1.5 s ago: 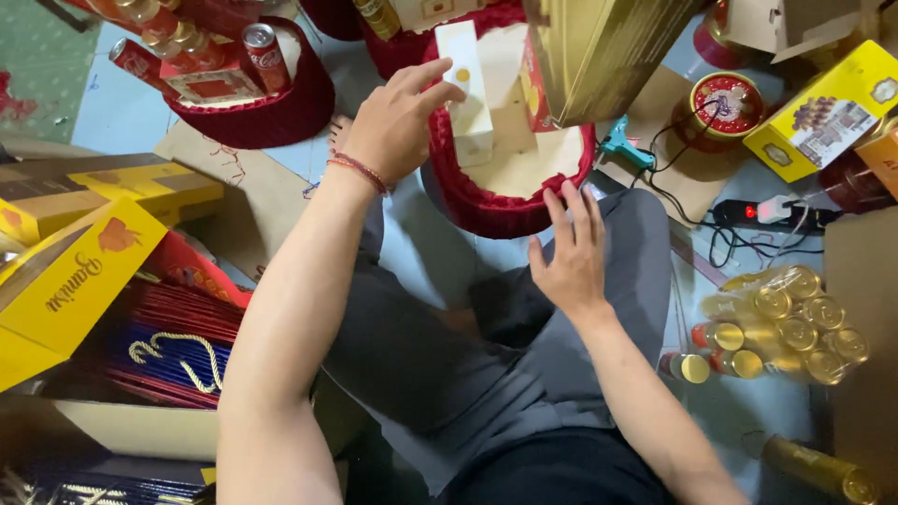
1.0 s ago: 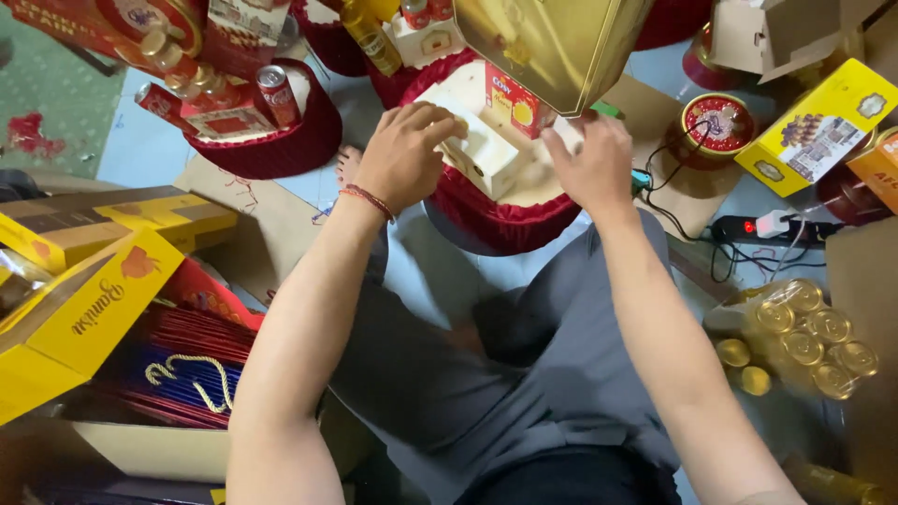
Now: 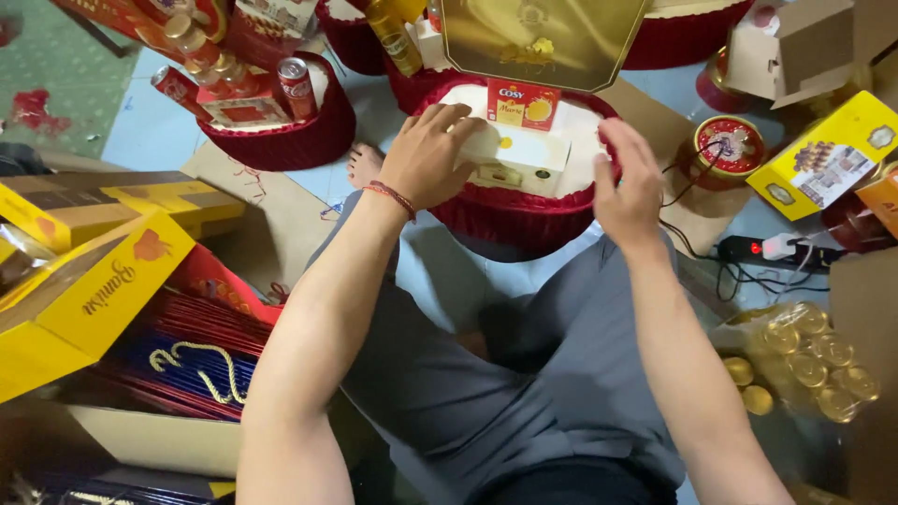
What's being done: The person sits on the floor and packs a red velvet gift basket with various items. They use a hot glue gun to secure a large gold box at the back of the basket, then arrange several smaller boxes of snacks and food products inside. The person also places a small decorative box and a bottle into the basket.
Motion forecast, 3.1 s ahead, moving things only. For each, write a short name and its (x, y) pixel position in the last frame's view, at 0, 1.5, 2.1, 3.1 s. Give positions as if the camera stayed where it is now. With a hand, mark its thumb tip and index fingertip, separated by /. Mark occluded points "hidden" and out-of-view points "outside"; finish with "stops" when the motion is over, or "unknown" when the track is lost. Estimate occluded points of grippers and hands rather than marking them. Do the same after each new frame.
small white box with gold emblem: (514, 159) (528, 154) (527, 153) (547, 136)
left hand: (467, 165)/(481, 124) (467, 185)/(469, 133) (469, 184)/(468, 133) (480, 167)/(477, 129)
right hand: (602, 158)/(601, 122) (550, 178)/(576, 144) (548, 176)/(576, 145) (579, 170)/(602, 149)

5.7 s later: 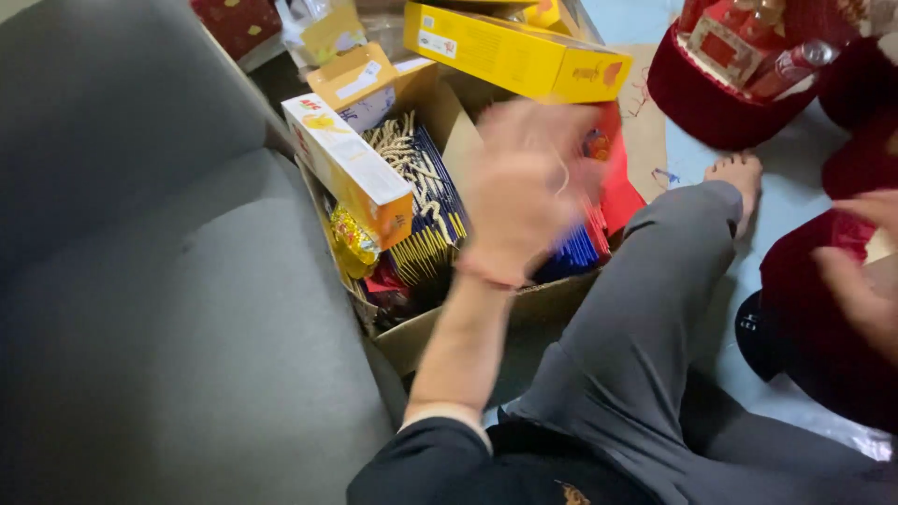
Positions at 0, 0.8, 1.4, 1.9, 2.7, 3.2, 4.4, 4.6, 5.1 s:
red velvet gift basket: (835, 302) (835, 302) (835, 302) (835, 302) (835, 302) (845, 326) (839, 352) (828, 343) (869, 307)
white and orange AFC cracker box: (348, 166) (448, 101) outside outside outside outside outside outside outside
left hand: (597, 167)/(599, 111) (484, 175)/(433, 106) outside outside outside (833, 408)/outside (851, 294)/outside (846, 269)/(896, 206) (886, 265)/(880, 228)
right hand: (824, 257)/(835, 208) (804, 299)/(810, 236) outside outside outside outside outside outside outside

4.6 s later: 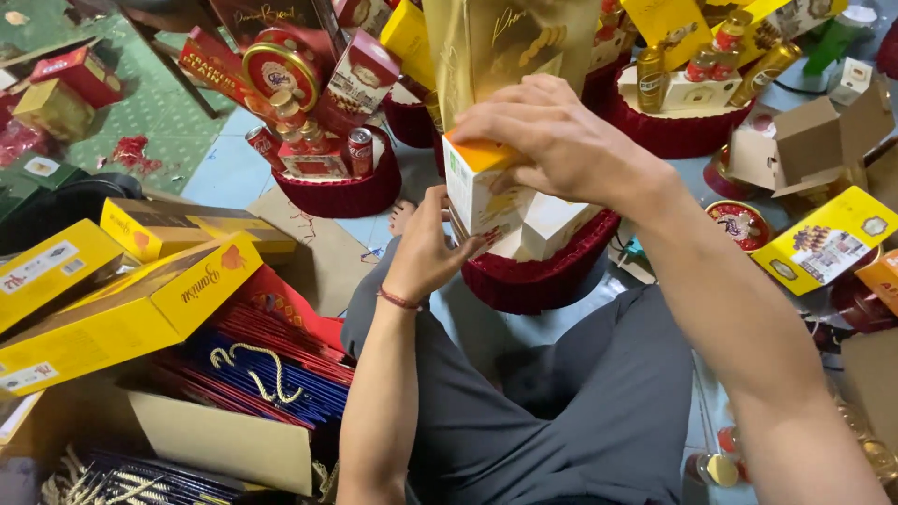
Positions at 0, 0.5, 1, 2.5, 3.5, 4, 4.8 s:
red velvet gift basket: (537, 252) (526, 220) (536, 201) (543, 238) (549, 235) (551, 221) (551, 221)
white and orange AFC cracker box: (488, 189) (529, 228) (582, 220) (502, 149) (498, 138) (504, 129) (504, 129)
left hand: (476, 242)/(456, 191) (480, 234)/(468, 202) (462, 230)/(474, 217) (487, 200)/(449, 150) (478, 198)/(469, 142) (463, 212)/(449, 174) (451, 240)/(438, 202)
right hand: (516, 179)/(460, 133) (635, 221)/(614, 213) (669, 209)/(697, 213) (599, 221)/(611, 207) (579, 250)/(601, 236) (580, 259)/(599, 231) (603, 255)/(613, 229)

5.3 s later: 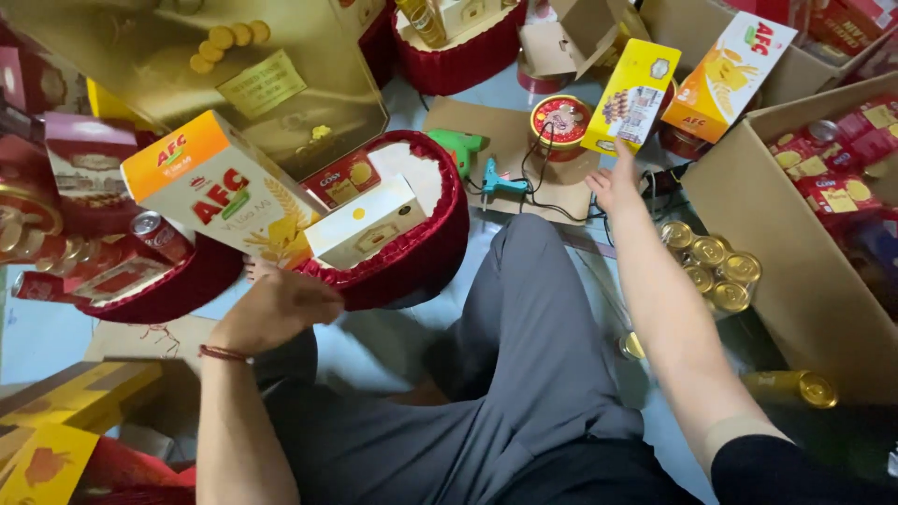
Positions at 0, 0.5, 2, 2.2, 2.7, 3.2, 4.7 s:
red velvet gift basket: (379, 241) (388, 225) (321, 257) (321, 257) (317, 255) (351, 251) (365, 234)
small white box with gold emblem: (365, 223) (376, 214) (346, 223) (346, 223) (346, 223) (371, 203) (361, 219)
yellow wafer roll box: (631, 98) (640, 102) (480, 187) (439, 165) (519, 125) (556, 60) (553, 97)
left hand: (337, 313)/(340, 302) (381, 254)/(385, 215) (439, 297)/(437, 220) (430, 283)/(407, 201) (407, 264)/(404, 208) (409, 233)/(406, 205) (407, 253)/(381, 207)
right hand: (617, 133)/(626, 156) (642, 129)/(650, 148) (544, 175)/(557, 132) (525, 230)/(500, 183) (525, 227)/(527, 174) (518, 159)/(539, 115) (574, 144)/(498, 142)

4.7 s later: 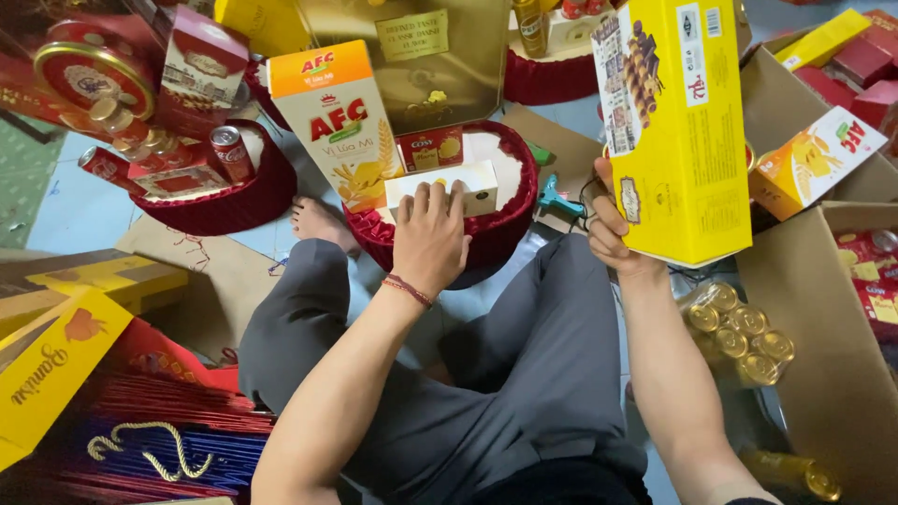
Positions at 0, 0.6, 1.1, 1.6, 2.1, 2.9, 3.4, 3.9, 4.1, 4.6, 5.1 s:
yellow wafer roll box: (673, 126) (701, 132) (672, 146) (654, 153) (617, 148) (634, 142) (603, 84) (520, 101) (505, 106) (515, 106) (504, 88)
left hand: (465, 236)/(458, 185) (459, 221)/(457, 187) (565, 299)/(592, 288) (564, 296)/(582, 282) (560, 270)/(567, 264) (548, 248)/(534, 212) (470, 253)/(469, 190) (472, 254)/(469, 195) (472, 255)/(469, 197) (475, 255)/(470, 196) (476, 256)/(463, 187)
right hand: (670, 177)/(597, 155) (687, 179)/(651, 139) (628, 216)/(574, 140) (610, 206)/(561, 141) (577, 196)/(553, 143) (586, 178)/(601, 133) (556, 154)/(598, 101) (521, 172)/(558, 117) (514, 171)/(550, 116) (515, 170)/(538, 126) (529, 181)/(557, 140)

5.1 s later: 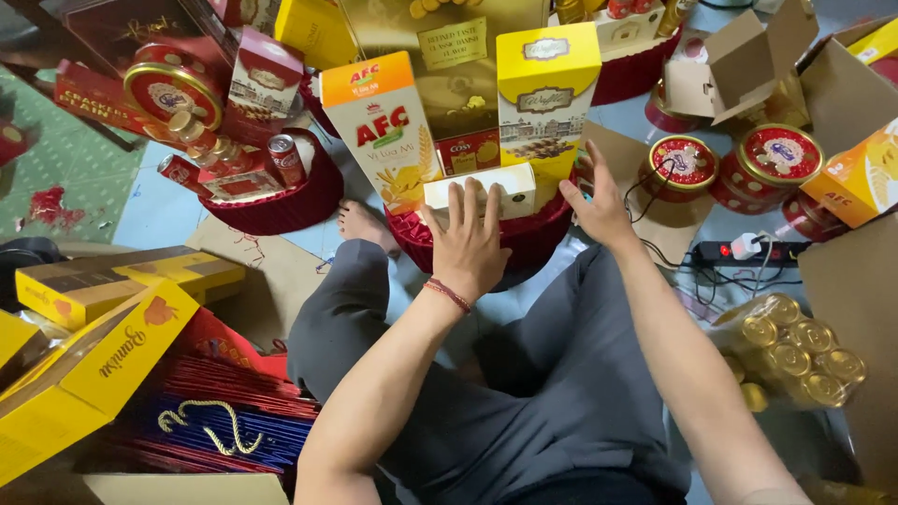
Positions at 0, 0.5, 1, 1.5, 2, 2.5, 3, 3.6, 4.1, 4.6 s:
small white box with gold emblem: (480, 195) (480, 186) (480, 188) (460, 196) (460, 196) (472, 197) (461, 216) (467, 220) (476, 216) (478, 215)
white and orange AFC cracker box: (859, 175) (859, 175) (859, 175) (824, 168) (818, 180) (676, 77) (474, 150) (448, 177) (456, 168) (452, 169)
left hand: (506, 254)/(493, 186) (526, 257)/(525, 188) (524, 254)/(520, 195) (527, 265)/(533, 226) (534, 260)/(538, 223) (514, 251)/(515, 197) (512, 244)/(517, 199) (514, 249)/(518, 204) (514, 252)/(519, 202) (452, 186)/(414, 156)
right hand: (560, 179)/(589, 138) (559, 189)/(575, 160) (606, 175)/(613, 159) (841, 177)/(807, 172) (829, 188)/(806, 177) (686, 181)/(720, 109) (596, 179)/(595, 103) (559, 175)/(555, 103) (545, 154)/(573, 100) (522, 191)/(585, 118)

